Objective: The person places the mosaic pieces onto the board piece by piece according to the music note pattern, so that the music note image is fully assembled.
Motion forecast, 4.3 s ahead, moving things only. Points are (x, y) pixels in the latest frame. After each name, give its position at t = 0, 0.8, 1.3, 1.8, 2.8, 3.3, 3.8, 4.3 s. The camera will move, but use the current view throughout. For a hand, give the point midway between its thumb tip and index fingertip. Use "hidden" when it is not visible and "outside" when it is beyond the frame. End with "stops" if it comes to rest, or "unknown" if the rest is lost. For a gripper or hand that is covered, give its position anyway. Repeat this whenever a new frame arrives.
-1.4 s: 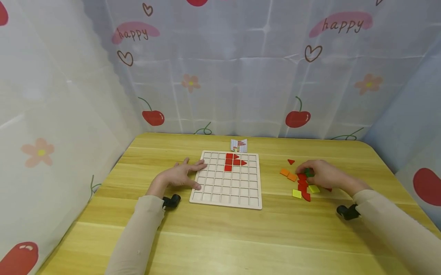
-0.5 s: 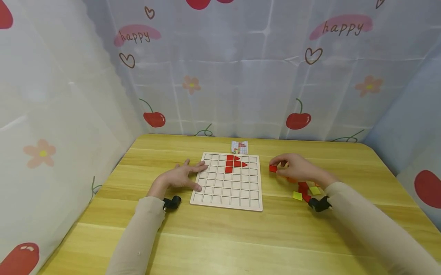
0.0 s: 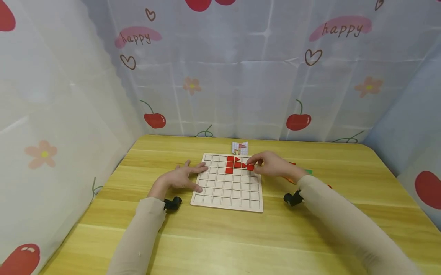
red square tile: (250, 167) (237, 171) stops
right hand: (252, 167) (240, 172) (246, 169) (272, 172) (301, 190) (303, 191) stops

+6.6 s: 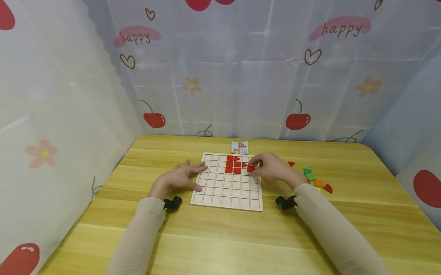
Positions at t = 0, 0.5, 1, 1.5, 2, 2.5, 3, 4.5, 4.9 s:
red triangle tile: (291, 163) (291, 163) (291, 163) (291, 164) (291, 164) (291, 163) (291, 165) (277, 162) (262, 164)
right hand: (252, 170) (248, 171) (247, 171) (272, 161) (292, 162) (292, 164) (292, 163) (278, 162) (264, 165)

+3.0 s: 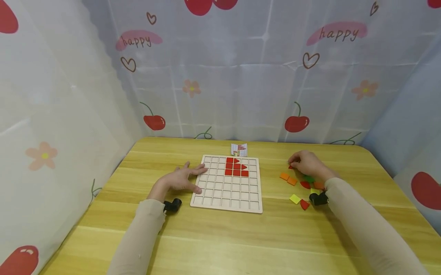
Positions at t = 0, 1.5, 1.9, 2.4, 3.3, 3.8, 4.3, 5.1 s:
red triangle tile: (290, 167) (276, 163) (261, 166) (253, 173) stops
right hand: (291, 165) (277, 164) (263, 167) (255, 174) (253, 173) (263, 173) (288, 179) (319, 186)

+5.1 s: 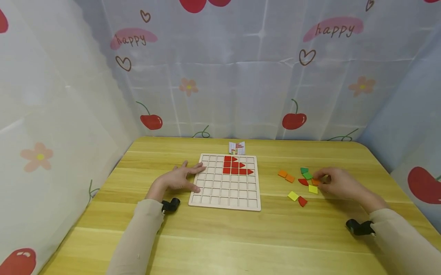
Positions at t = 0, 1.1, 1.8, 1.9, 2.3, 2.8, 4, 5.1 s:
orange square tile: (316, 182) (297, 175) (258, 173) (253, 172) (236, 173) (225, 176) stops
right hand: (317, 183) (298, 177) (260, 173) (255, 173) (238, 174) (229, 177) (250, 177) (312, 174)

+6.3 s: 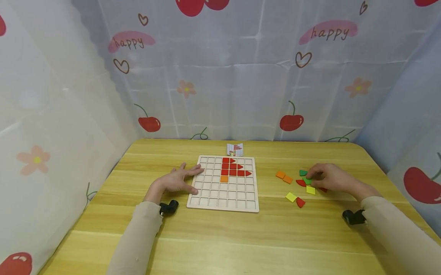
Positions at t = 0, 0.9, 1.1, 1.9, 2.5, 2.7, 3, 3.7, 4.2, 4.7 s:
green square tile: (308, 180) (294, 176) (280, 174) (240, 175) (225, 185) stops
right hand: (310, 182) (294, 177) (281, 175) (242, 177) (226, 187) (226, 187) (224, 189) (233, 182) (255, 175) (278, 170)

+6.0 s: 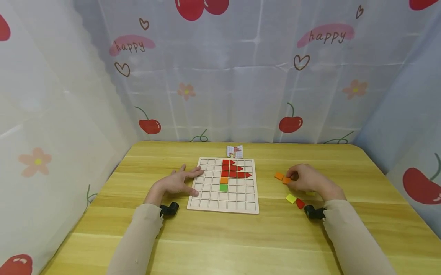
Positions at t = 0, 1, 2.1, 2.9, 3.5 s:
orange square tile: (287, 180) (264, 176) (229, 187) (223, 195) (223, 196)
right hand: (289, 182) (266, 179) (232, 190) (226, 198) (227, 196)

